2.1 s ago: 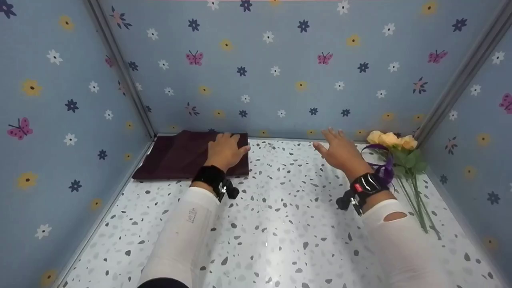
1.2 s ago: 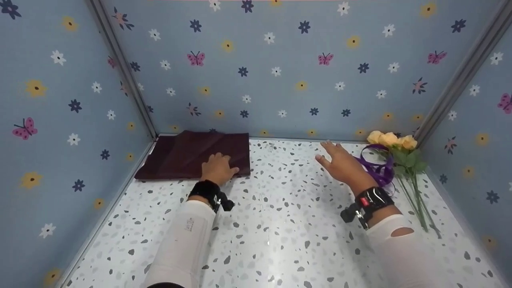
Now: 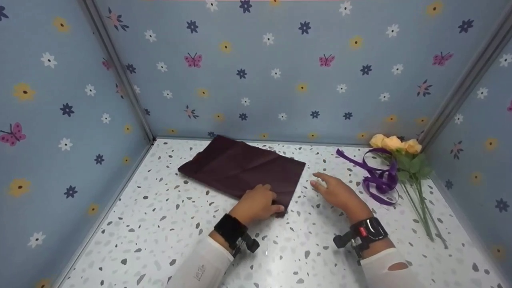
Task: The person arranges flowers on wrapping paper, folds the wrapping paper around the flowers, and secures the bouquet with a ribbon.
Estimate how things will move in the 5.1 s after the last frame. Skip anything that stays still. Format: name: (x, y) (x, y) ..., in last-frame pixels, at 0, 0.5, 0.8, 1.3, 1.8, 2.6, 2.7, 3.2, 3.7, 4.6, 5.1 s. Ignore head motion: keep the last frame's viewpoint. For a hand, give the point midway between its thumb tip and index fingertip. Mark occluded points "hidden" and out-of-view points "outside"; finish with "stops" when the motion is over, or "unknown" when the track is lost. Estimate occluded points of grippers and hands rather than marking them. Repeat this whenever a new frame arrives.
maroon wrapping paper: (244, 170) (274, 181) (279, 186) (287, 190) (289, 176) (288, 153) (288, 151) (275, 155) (283, 201) stops
left hand: (274, 198) (280, 219) (286, 226) (249, 169) (222, 158) (208, 152) (205, 150) (209, 164) (225, 170) (238, 196) (241, 190)
right hand: (306, 173) (314, 179) (313, 191) (313, 175) (330, 164) (363, 148) (365, 146) (327, 159) (327, 181) (325, 190) (327, 192)

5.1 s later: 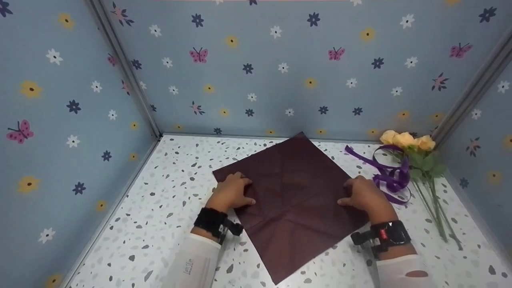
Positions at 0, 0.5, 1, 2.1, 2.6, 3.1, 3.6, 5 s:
peach rose: hidden hidden hidden hidden (425, 178) (426, 178) (443, 170) (310, 171)
right hand: (335, 190) (336, 186) (335, 185) (403, 176) (428, 200) (434, 206) (443, 188) (302, 183)

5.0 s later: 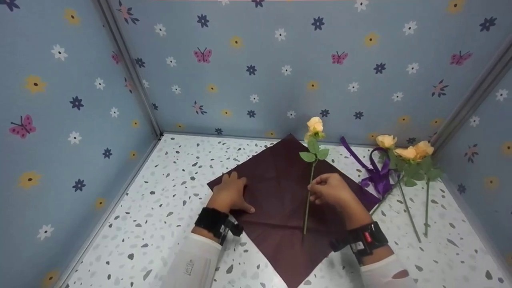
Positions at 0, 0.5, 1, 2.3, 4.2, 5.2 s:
peach rose: (311, 174) (297, 180) stops
peach rose: (428, 186) (428, 186) (428, 186) (428, 186) (431, 187) (447, 168)
right hand: (303, 185) (289, 191) (289, 190) (374, 178) (426, 221) (432, 181)

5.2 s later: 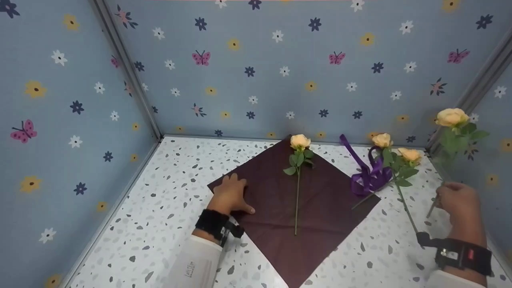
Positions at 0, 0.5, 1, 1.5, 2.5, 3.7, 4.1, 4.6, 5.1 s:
peach rose: (446, 166) (370, 148) (308, 159) (291, 174) stops
right hand: (432, 180) (362, 163) (304, 168) (282, 185) (288, 189) (294, 185) (338, 173) (402, 187) (400, 198)

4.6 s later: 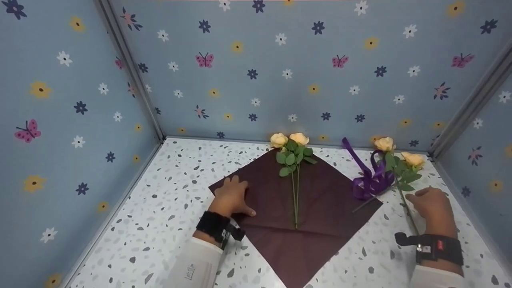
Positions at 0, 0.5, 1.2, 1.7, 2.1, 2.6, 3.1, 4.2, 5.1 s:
purple ribbon: (372, 175) (372, 175) (375, 174) (386, 171) (388, 166) (382, 167) (380, 166) (359, 166) (361, 168)
peach rose: (390, 185) (390, 185) (394, 179) (407, 164) (408, 165) (405, 169) (405, 169) (395, 189) (410, 169)
peach rose: (400, 189) (400, 190) (408, 186) (413, 171) (412, 162) (401, 172) (395, 169) (338, 182) (338, 182)
right hand: (405, 192) (402, 203) (407, 201) (406, 186) (401, 174) (397, 171) (396, 167) (362, 184) (379, 172)

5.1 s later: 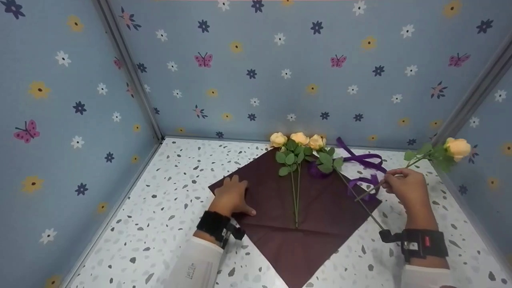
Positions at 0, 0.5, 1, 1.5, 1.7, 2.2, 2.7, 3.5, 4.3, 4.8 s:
peach rose: (408, 167) (347, 157) (301, 167) (295, 173) (295, 173) (292, 179) stops
peach rose: (346, 182) (346, 182) (346, 182) (346, 182) (346, 182) (346, 182) (345, 181) (353, 170) (301, 175) (298, 177)
right hand: (378, 171) (323, 175) (289, 184) (283, 185) (284, 186) (305, 179) (353, 194) (352, 186) (297, 186) (294, 191)

